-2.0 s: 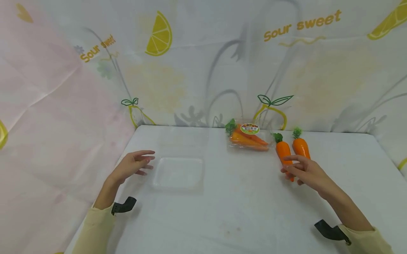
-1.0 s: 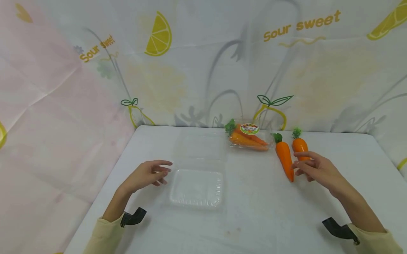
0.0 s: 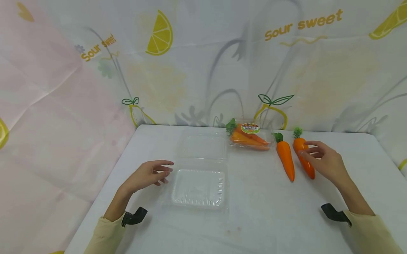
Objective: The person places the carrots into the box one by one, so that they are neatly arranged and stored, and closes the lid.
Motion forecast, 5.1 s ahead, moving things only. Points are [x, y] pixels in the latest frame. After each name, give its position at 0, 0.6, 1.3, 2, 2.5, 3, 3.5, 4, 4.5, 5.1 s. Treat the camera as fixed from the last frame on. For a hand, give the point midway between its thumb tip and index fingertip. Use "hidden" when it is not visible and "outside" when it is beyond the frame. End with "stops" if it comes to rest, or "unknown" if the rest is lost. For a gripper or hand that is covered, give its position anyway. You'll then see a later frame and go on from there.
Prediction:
orange carrot with frilly leaves: [304, 155] [303, 155] [304, 156] [308, 155] [297, 153] [273, 156] [246, 160] [229, 165] [212, 174] [197, 184]
right hand: [300, 149] [302, 149] [303, 151] [306, 149] [294, 146] [268, 150] [241, 157] [223, 161] [205, 171] [190, 182]

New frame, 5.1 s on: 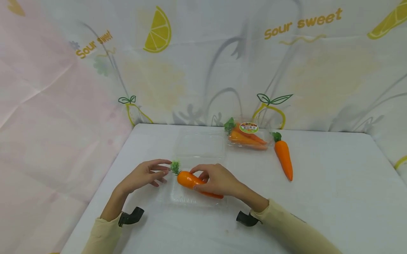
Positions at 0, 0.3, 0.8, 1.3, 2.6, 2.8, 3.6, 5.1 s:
orange carrot with frilly leaves: [196, 183] [194, 191] stops
orange carrot with broad leaves: [284, 157] [284, 157] [284, 157] [284, 157] [284, 157] [284, 157] [288, 158] [297, 150]
right hand: [188, 182] [187, 191] [188, 194] [205, 175] [265, 152] [270, 152] [283, 151] [292, 144]

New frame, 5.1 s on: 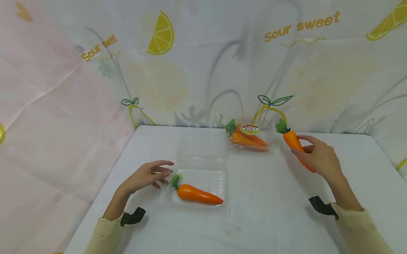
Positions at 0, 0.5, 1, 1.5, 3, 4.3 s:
orange carrot with broad leaves: [297, 149] [284, 148] [259, 152] [233, 161] [202, 182] [202, 183]
left hand: [167, 170] [167, 170] [167, 170] [167, 171] [167, 170] [166, 158]
right hand: [293, 144] [278, 142] [253, 149] [226, 159] [194, 182] [204, 175]

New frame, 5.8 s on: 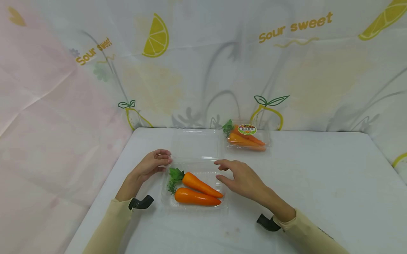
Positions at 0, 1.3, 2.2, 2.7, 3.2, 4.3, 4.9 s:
clear plastic clamshell box: [195, 174] [195, 176] [194, 181] [194, 182] [193, 183] [195, 185] [197, 183]
left hand: [167, 158] [163, 159] [147, 160] [147, 166] [152, 177] [159, 205] [160, 206]
right hand: [213, 172] [224, 150] [223, 159] [223, 166] [222, 174] [225, 205] [226, 206]

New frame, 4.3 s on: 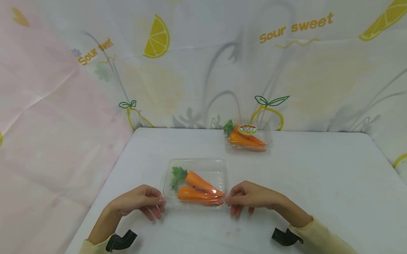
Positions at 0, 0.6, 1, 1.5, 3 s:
clear plastic clamshell box: [196, 185] [197, 183] [203, 182] [215, 178] [244, 174]
orange carrot with frilly leaves: [196, 196] [198, 195] [203, 193] [214, 189] [243, 185]
orange carrot with broad leaves: [202, 183] [203, 182] [208, 181] [219, 177] [248, 174]
left hand: [160, 205] [161, 206] [166, 203] [179, 200] [211, 191]
right hand: [226, 205] [226, 205] [231, 206] [246, 202] [279, 198]

